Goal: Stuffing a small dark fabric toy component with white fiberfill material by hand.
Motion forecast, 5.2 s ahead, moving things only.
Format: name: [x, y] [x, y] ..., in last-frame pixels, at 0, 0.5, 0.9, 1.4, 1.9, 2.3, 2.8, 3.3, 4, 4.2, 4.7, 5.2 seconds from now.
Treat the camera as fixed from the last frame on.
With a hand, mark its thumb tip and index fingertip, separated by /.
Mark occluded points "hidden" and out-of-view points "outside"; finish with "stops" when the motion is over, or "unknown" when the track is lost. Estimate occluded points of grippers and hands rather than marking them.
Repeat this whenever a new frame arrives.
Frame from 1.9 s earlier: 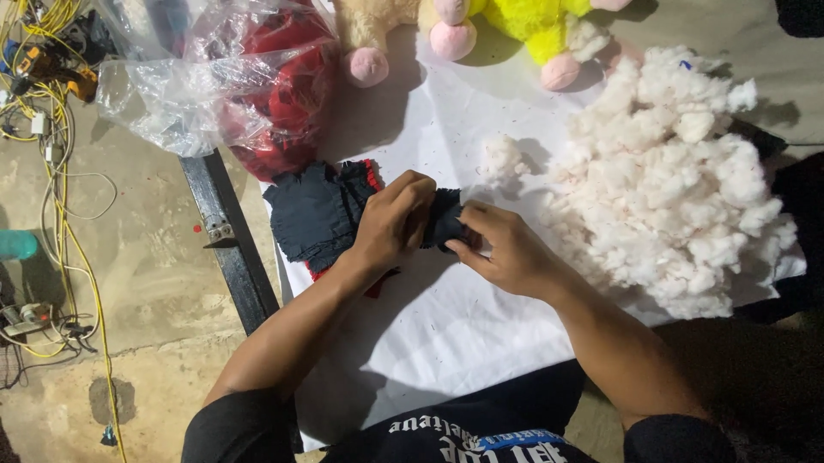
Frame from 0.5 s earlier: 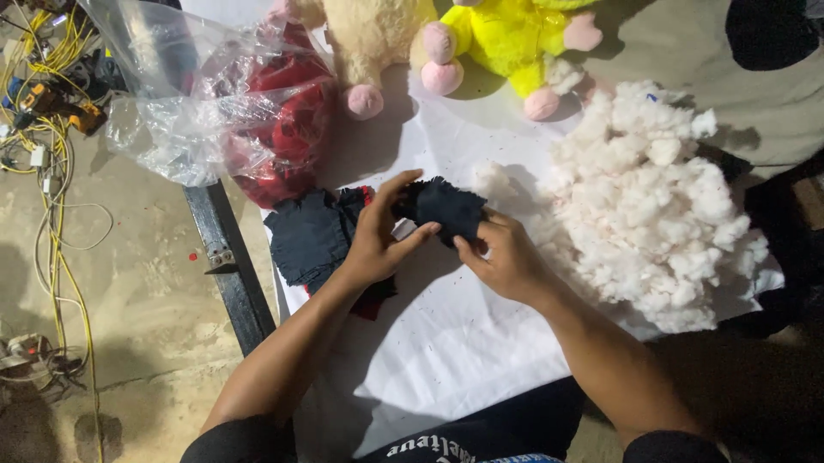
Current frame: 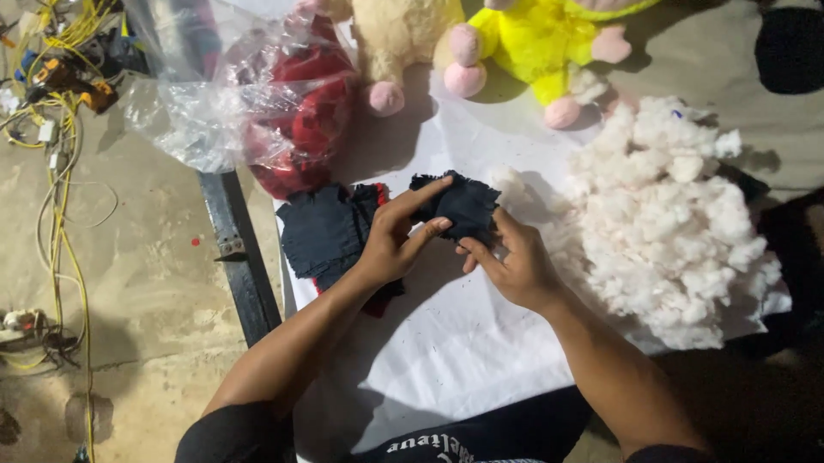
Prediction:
small dark fabric toy piece: [460, 207] [465, 211] [460, 214] [459, 213] [458, 213] [455, 209] [457, 207] [454, 203] [453, 205] [454, 212] [436, 191] [438, 194]
left hand: [448, 221]/[448, 175] [457, 227]/[453, 172] [456, 236]/[458, 186] [450, 231]/[454, 189] [444, 226]/[450, 188] [443, 217]/[450, 177] [443, 217]/[448, 177] [441, 213]/[443, 172] [445, 218]/[447, 176] [447, 224]/[451, 184] [420, 198]/[425, 162] [421, 202]/[426, 161]
right hand: [460, 240]/[470, 239] [460, 242]/[469, 250] [465, 238]/[471, 256] [468, 232]/[479, 259] [463, 229]/[470, 251] [459, 231]/[465, 244] [464, 232]/[475, 248] [466, 228]/[472, 234] [469, 235]/[469, 227] [473, 239]/[465, 243] [496, 211]/[516, 197] [506, 215]/[487, 197]

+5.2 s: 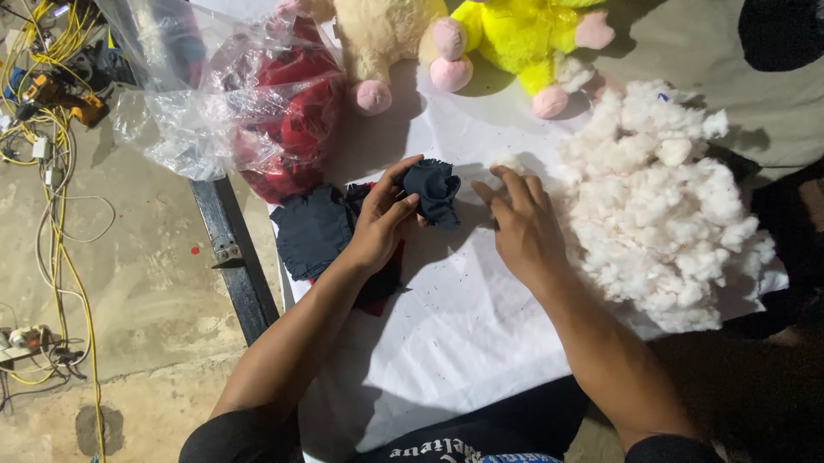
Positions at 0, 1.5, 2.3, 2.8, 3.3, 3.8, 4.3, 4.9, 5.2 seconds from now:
small dark fabric toy piece: [431, 192] [435, 193] [436, 195] [446, 201] [441, 194] [448, 203] stops
small tuft of white fiberfill: [510, 172] [504, 189] [500, 203] [494, 212] [496, 200] [493, 210] [479, 203] stops
left hand: [415, 200]/[418, 159] [421, 201]/[421, 162] [424, 203]/[424, 163] [439, 213]/[438, 173] [430, 201]/[428, 164] [441, 213]/[441, 172] stops
right hand: [500, 209]/[481, 191] [520, 215]/[504, 189] [493, 203]/[497, 197] [472, 213]/[470, 204] [503, 206]/[510, 190] [477, 207]/[477, 197] [485, 212]/[467, 200] [486, 203]/[498, 200] [480, 205]/[474, 196]

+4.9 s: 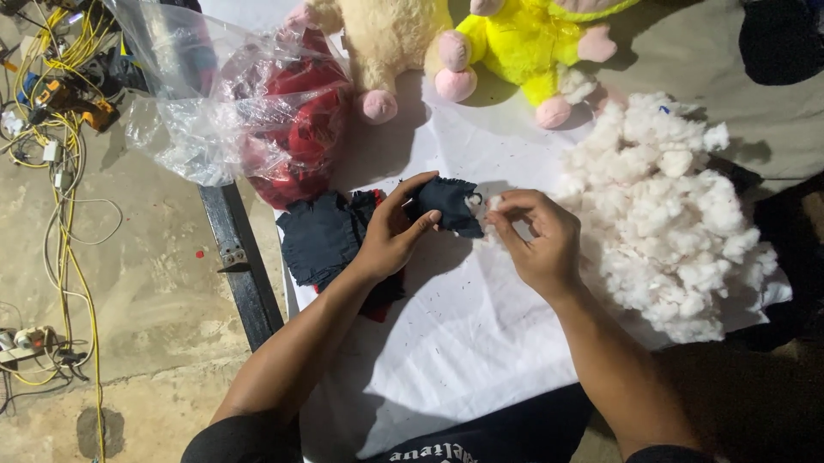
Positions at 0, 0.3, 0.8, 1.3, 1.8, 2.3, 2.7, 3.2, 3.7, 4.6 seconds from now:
small dark fabric toy piece: [445, 205] [448, 208] [450, 214] [446, 205] [449, 208] [444, 208] [446, 208] [448, 237] stops
small tuft of white fiberfill: [487, 207] [480, 207] [495, 218] [494, 218] [494, 215] [477, 210] [487, 226] [470, 226] [475, 232] [469, 241]
left hand: [438, 214]/[435, 174] [440, 218]/[440, 177] [441, 222]/[442, 183] [435, 214]/[434, 172] [442, 220]/[441, 178] [438, 217]/[437, 178] [440, 219]/[433, 187] [450, 225]/[449, 217] [445, 223]/[454, 220] [432, 222]/[444, 218]
right hand: [487, 211]/[500, 209] [481, 214]/[476, 205] [477, 223]/[478, 225] [488, 227]/[496, 196] [494, 214]/[497, 214] [495, 224]/[472, 218] [464, 236]/[461, 207] [475, 228]/[461, 225] [462, 232]/[457, 226] [449, 255]/[459, 238]

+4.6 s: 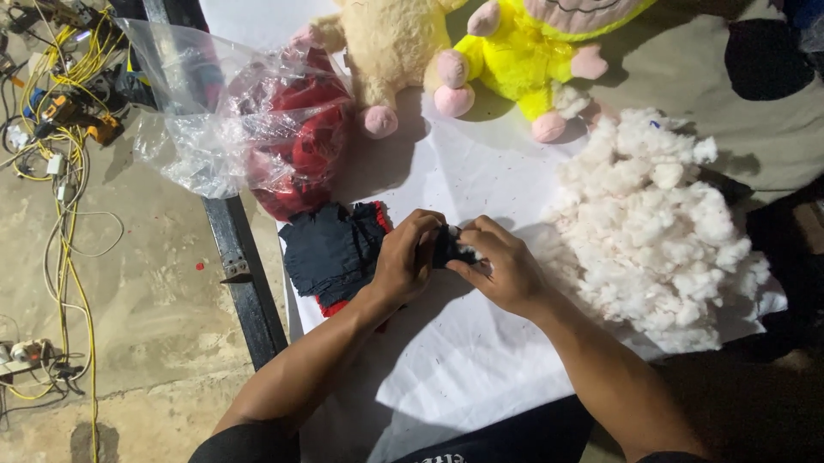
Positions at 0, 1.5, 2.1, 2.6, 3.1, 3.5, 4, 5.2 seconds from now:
small dark fabric toy piece: [445, 247] [446, 251] [446, 252] [445, 256] [448, 255] [449, 256] [451, 260] [455, 225]
left hand: [433, 231]/[445, 227] [426, 233]/[442, 231] [427, 233]/[442, 229] [430, 237]/[444, 235] [436, 236]/[447, 242] [429, 237]/[441, 237] [440, 243]/[453, 247] [448, 245]/[442, 206]
right hand: [449, 263]/[459, 247] [476, 253]/[475, 232] [471, 244]/[450, 233] [442, 272]/[452, 257] [453, 263]/[459, 277] [447, 274]/[454, 258] [460, 269]/[465, 281] [471, 244]/[476, 222]

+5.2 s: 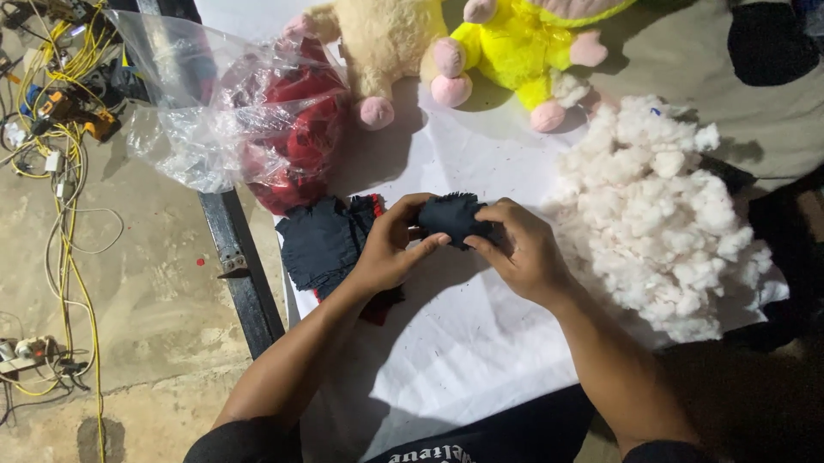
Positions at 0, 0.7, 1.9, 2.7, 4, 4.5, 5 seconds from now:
small tuft of white fiberfill: hidden hidden hidden hidden [509, 232] [490, 211] [488, 214]
left hand: [445, 238]/[438, 200] [441, 223]/[441, 183] [432, 216]/[435, 181] [433, 221]/[436, 184] [424, 215]/[424, 179] [431, 217]/[432, 179] [436, 224]/[436, 182]
right hand: [468, 237]/[473, 215] [456, 243]/[478, 238] [464, 240]/[475, 239] [462, 233]/[454, 232] [513, 244]/[523, 218] [488, 218]/[511, 201] [475, 219]/[495, 219]

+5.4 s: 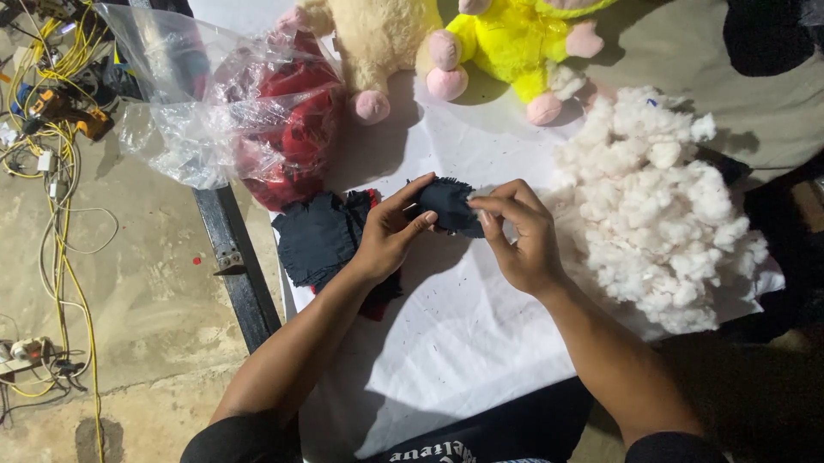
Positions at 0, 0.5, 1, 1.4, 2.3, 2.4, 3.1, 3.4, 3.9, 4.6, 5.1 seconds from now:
small dark fabric toy piece: [447, 206] [449, 207] [443, 208] [450, 222] [445, 232] [442, 233] [440, 239] [443, 243] stops
left hand: [431, 214]/[429, 174] [433, 217]/[431, 176] [441, 223]/[431, 170] [439, 219]/[448, 197] [421, 218]/[429, 211] [421, 221]/[428, 212] [420, 223]/[435, 220] [425, 228]/[442, 226] [426, 231]/[437, 226] [426, 234]/[434, 233] [431, 234]/[441, 233]
right hand: [484, 211]/[466, 203] [484, 204]/[496, 200] [473, 214]/[471, 202] [454, 230]/[465, 224] [446, 241]/[449, 213] [445, 245]/[447, 227] [444, 248]/[452, 239] [450, 251]/[463, 265] [443, 257]/[456, 249] [447, 264]/[461, 257] [439, 273]/[466, 269]

